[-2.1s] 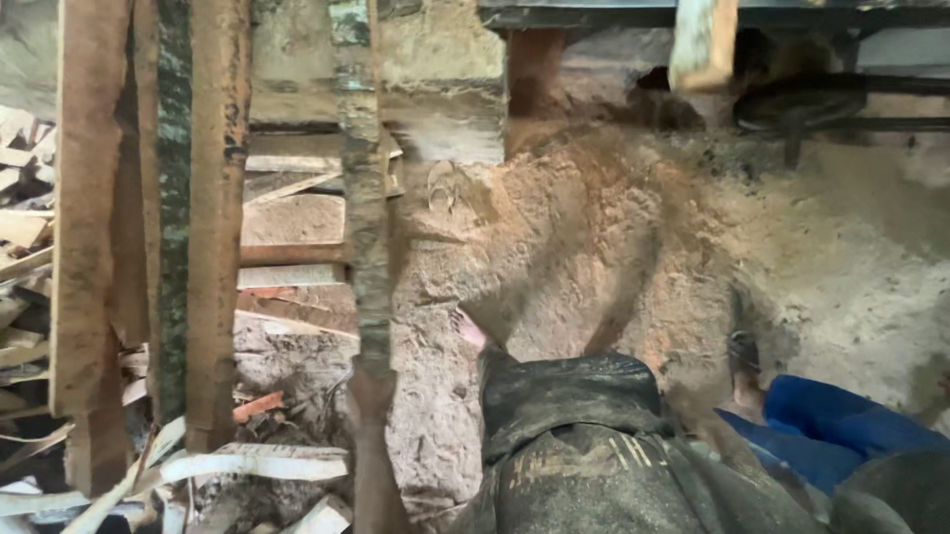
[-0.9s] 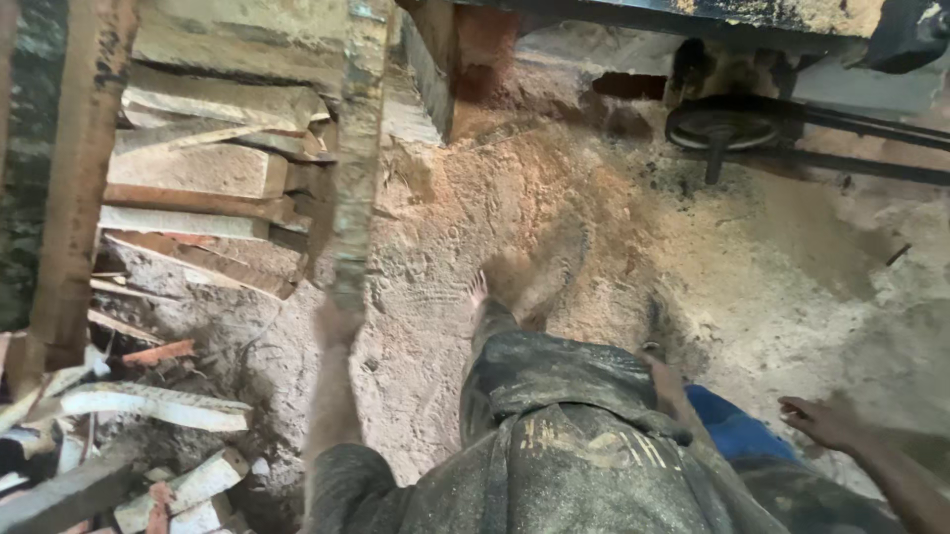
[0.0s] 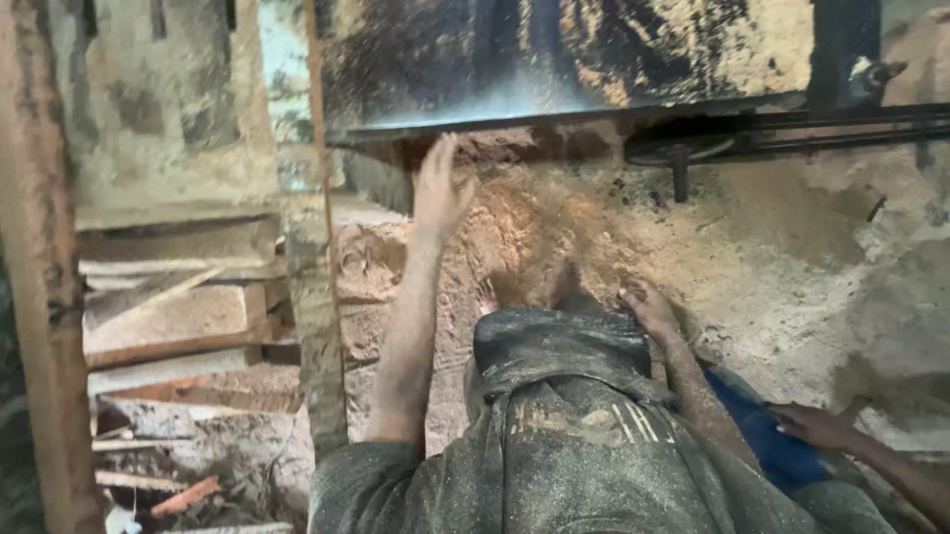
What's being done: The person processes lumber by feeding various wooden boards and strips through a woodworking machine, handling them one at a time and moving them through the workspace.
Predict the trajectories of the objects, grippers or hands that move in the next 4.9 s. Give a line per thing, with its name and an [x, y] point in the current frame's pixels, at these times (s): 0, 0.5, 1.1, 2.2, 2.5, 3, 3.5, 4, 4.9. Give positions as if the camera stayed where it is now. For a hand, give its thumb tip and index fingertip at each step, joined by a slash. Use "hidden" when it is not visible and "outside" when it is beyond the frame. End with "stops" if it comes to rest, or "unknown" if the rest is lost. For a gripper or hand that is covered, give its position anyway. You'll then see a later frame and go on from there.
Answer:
pale bark-edged wood strip: hidden hidden hidden outside outside outside outside [533, 40] [533, 161]
sawn orange-brown plank: hidden hidden hidden outside outside outside outside [552, 42] [555, 164]
left hand: [475, 179]/[450, 136] [610, 135]/[617, 106] [503, 53]/[479, 33] outside outside outside [566, 2]/outside [567, 74]/[521, 40] [566, 207]/[506, 158]
right hand: [627, 293]/[633, 282] [644, 222]/[646, 209] [613, 61]/[619, 48] outside outside outside [523, 41]/[540, 13] [529, 108]/[527, 88] [526, 227]/[562, 195]

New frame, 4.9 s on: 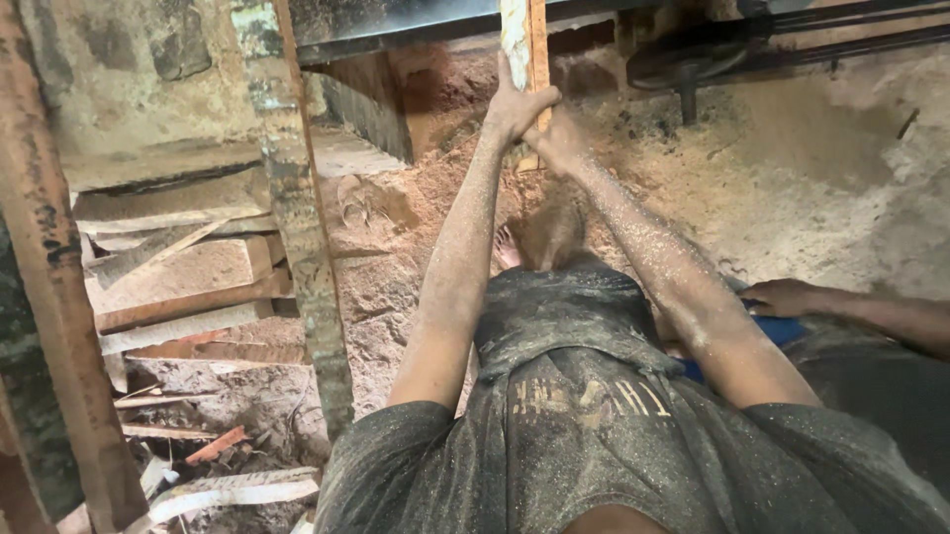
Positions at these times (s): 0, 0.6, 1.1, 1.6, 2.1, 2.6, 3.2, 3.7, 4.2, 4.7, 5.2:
pale bark-edged wood strip: [515, 52] [544, 196] [553, 317] [547, 448] outside outside outside outside outside outside outside
sawn orange-brown plank: [539, 52] [544, 164] [554, 253] [559, 355] [563, 439] outside outside outside outside outside [781, 252]
left hand: [553, 98]/[487, 54] [561, 210]/[498, 156] [569, 316]/[512, 256] [572, 419]/[514, 356] [575, 507]/[523, 449] outside outside outside outside outside outside
right hand: [512, 126]/[551, 93] [519, 235]/[528, 200] [528, 335]/[549, 292] [538, 424]/[549, 386] [545, 517]/[558, 464] outside outside outside outside outside outside

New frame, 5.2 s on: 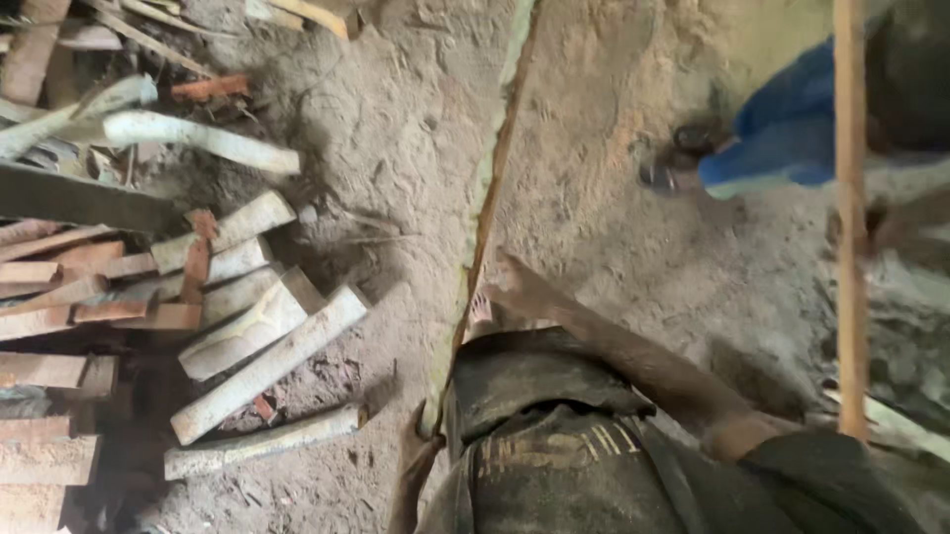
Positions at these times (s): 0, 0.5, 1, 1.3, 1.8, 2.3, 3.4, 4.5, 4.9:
pale bark-edged wood strip: [482, 215] [489, 91] outside outside outside outside stops
left hand: [437, 442]/[426, 400] [489, 216]/[465, 192] outside outside outside outside outside outside outside
right hand: [484, 289]/[499, 247] [571, 126]/[567, 118] outside outside outside outside outside outside outside

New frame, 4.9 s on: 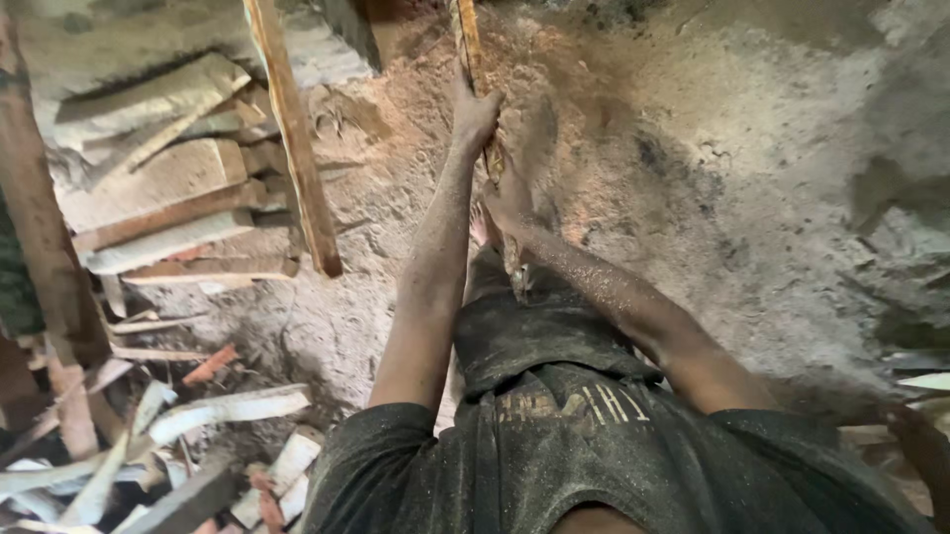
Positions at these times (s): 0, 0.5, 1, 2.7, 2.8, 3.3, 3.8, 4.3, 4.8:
thin tapered wood strip: [472, 96] [497, 136] [521, 196] [370, 362] [356, 369] [426, 327] [401, 222] [334, 90] [317, 47]
sawn orange-brown plank: [471, 44] [485, 144] [497, 252] [665, 497] [683, 487] [805, 116] stops
left hand: [502, 88]/[453, 58] [508, 176]/[462, 144] [510, 298]/[467, 255] outside outside outside [411, 417]/[412, 418] [342, 204]/[348, 209] [298, 108]/[287, 114]
right hand: [488, 183]/[502, 144] [494, 261]/[505, 228] [504, 360]/[506, 341] outside outside [571, 478]/[569, 460] [372, 356]/[369, 296] [499, 150]/[501, 144] outside

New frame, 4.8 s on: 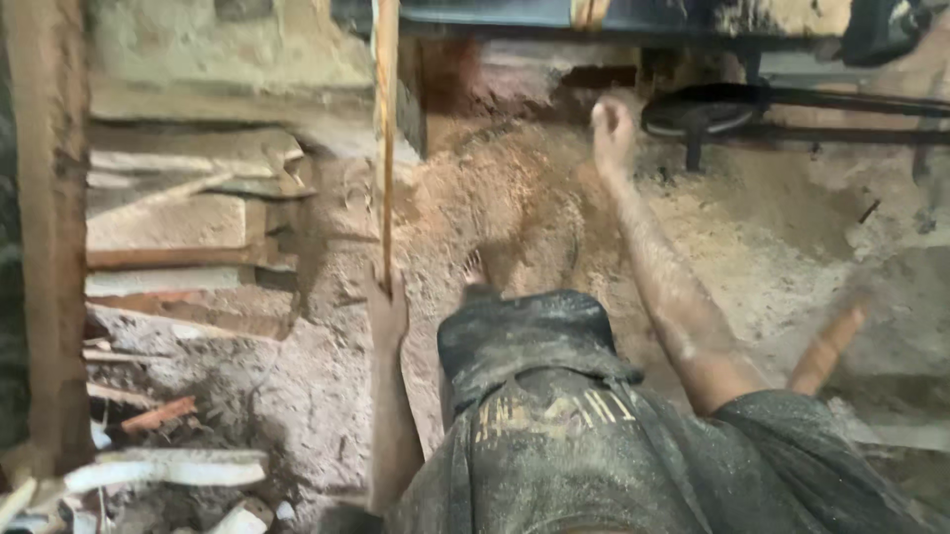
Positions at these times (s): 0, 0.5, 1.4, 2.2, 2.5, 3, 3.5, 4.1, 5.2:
thin tapered wood strip: [386, 148] [390, 92] [380, 197] [380, 197] [380, 197] [380, 197] hidden hidden hidden
thin pale bark sliver: [580, 13] [579, 47] [571, 144] [563, 276] [555, 328] [552, 392] [543, 484] outside outside
narrow orange plank with bark edge: [598, 13] [600, 45] [573, 138] [569, 243] [573, 281] [571, 323] [555, 386] [561, 438] outside
left hand: [395, 276]/[375, 267] [389, 132]/[383, 113] [589, 202]/[554, 145] [577, 327]/[539, 272] [575, 366]/[538, 310] [569, 436]/[537, 375] [565, 521]/[531, 466] outside outside
right hand: [598, 109]/[605, 102] [579, 62]/[581, 64] [540, 223]/[562, 198] [545, 346]/[561, 315] [541, 390]/[554, 361] [535, 460]/[550, 427] outside/[541, 509] outside outside

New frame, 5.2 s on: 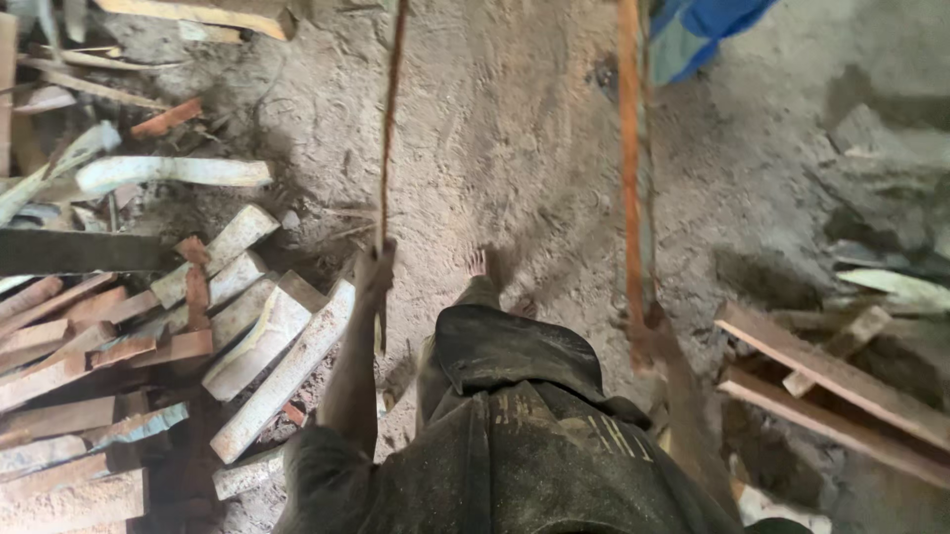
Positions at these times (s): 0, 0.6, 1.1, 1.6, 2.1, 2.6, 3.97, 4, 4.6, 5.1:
thin pale bark sliver: [387, 163] [435, 39] outside outside outside stops
narrow orange plank with bark edge: [634, 178] [799, 26] [799, 26] [799, 26] hidden hidden hidden hidden hidden hidden
left hand: [394, 237]/[395, 251] [439, 160]/[437, 178] outside outside outside outside outside outside outside outside
right hand: [665, 314]/[683, 297] [663, 111]/[671, 104] outside outside outside outside outside outside outside outside

